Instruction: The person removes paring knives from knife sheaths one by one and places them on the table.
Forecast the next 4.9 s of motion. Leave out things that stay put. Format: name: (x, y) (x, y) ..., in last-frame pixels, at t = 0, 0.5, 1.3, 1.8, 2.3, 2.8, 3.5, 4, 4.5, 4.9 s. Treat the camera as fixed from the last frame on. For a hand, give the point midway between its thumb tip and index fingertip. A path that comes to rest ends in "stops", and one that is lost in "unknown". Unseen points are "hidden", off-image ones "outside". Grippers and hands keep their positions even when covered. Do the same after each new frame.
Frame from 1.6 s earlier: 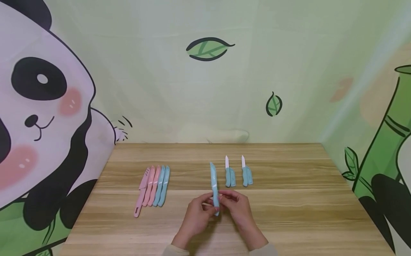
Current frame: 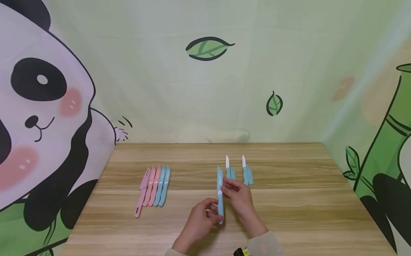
blue-handled paring knife: (220, 198) (220, 198) (220, 199) (220, 200) (221, 202) (221, 203) (215, 193) (210, 182) (210, 176) (213, 174)
blue knife sheath: (220, 179) (219, 177) (219, 174) (219, 173) (221, 168) (223, 162) (225, 166) (222, 177) (218, 182) (217, 180)
left hand: (218, 204) (218, 204) (218, 205) (218, 206) (219, 207) (219, 209) (213, 200) (209, 187) (210, 184) (212, 180)
right hand: (218, 179) (218, 177) (218, 174) (218, 173) (219, 169) (221, 164) (223, 168) (220, 177) (217, 181) (216, 180)

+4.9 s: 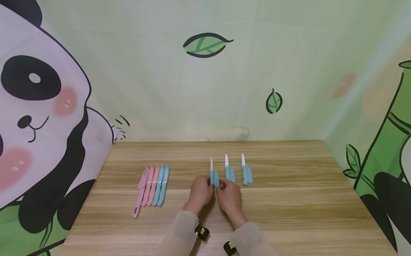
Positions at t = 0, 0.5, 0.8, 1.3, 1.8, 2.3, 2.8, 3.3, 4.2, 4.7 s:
left hand: (211, 179) (211, 177) (211, 176) (211, 174) (210, 172) (210, 172) (207, 176) (198, 187) (174, 193) (176, 194)
right hand: (215, 179) (215, 178) (215, 179) (216, 177) (216, 177) (216, 176) (216, 177) (202, 188) (190, 193) (182, 194)

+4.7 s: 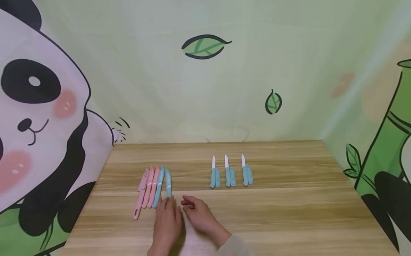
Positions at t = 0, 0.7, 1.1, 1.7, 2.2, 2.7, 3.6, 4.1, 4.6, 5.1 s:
blue-handled paring knife: (169, 188) (174, 192) (177, 191) (179, 191) (189, 191) (203, 191) (214, 194) (215, 196) (219, 198) (219, 199)
blue knife sheath: (168, 177) (171, 181) (175, 181) (175, 178) (186, 176) (202, 176) (214, 178) (215, 180) (219, 182) (219, 182)
left hand: (176, 195) (175, 192) (177, 192) (181, 193) (191, 192) (201, 193) (212, 199) (214, 201) (217, 204) (217, 204)
right hand: (183, 196) (181, 199) (184, 198) (187, 197) (192, 193) (202, 193) (211, 195) (214, 187) (217, 180) (217, 181)

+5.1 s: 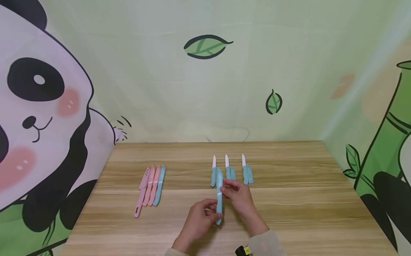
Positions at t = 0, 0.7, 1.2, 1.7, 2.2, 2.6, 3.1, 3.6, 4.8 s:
blue-handled paring knife: (220, 198) (220, 198) (220, 200) (220, 200) (221, 202) (222, 204) (224, 206) (224, 205) (210, 190)
blue knife sheath: (220, 181) (220, 181) (220, 180) (220, 178) (222, 173) (224, 169) (227, 166) (227, 166) (218, 187)
left hand: (218, 203) (218, 204) (217, 205) (218, 206) (219, 208) (220, 209) (221, 211) (221, 211) (209, 193)
right hand: (218, 180) (218, 179) (218, 178) (219, 176) (220, 172) (222, 169) (224, 166) (224, 165) (217, 184)

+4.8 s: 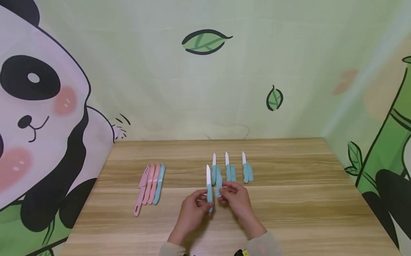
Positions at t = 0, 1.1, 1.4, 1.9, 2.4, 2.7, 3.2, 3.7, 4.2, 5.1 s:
blue-handled paring knife: (209, 188) (199, 179) (197, 176) (199, 174) (198, 172) stops
blue knife sheath: (218, 186) (206, 185) (203, 183) (203, 181) (202, 180) stops
left hand: (209, 192) (198, 185) (196, 181) (198, 178) (196, 177) (196, 176) (196, 175) (196, 175) (196, 174) (183, 186)
right hand: (217, 182) (205, 182) (203, 180) (202, 179) (201, 180) (201, 179) (202, 179) (202, 178) (203, 179) (199, 189)

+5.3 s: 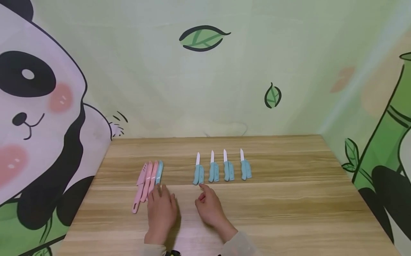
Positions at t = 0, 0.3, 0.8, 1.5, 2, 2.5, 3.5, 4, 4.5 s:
blue paring knife with sheath: (158, 181) (158, 181) (169, 186) (173, 188) (177, 186) (189, 185) (206, 188) (214, 190) (217, 191)
left hand: (170, 184) (168, 187) (170, 189) (173, 185) (180, 187) (190, 187) (205, 192) (211, 192) (214, 194)
right hand: (197, 187) (194, 189) (181, 194) (181, 194) (184, 193) (191, 189) (205, 189) (211, 190) (214, 192)

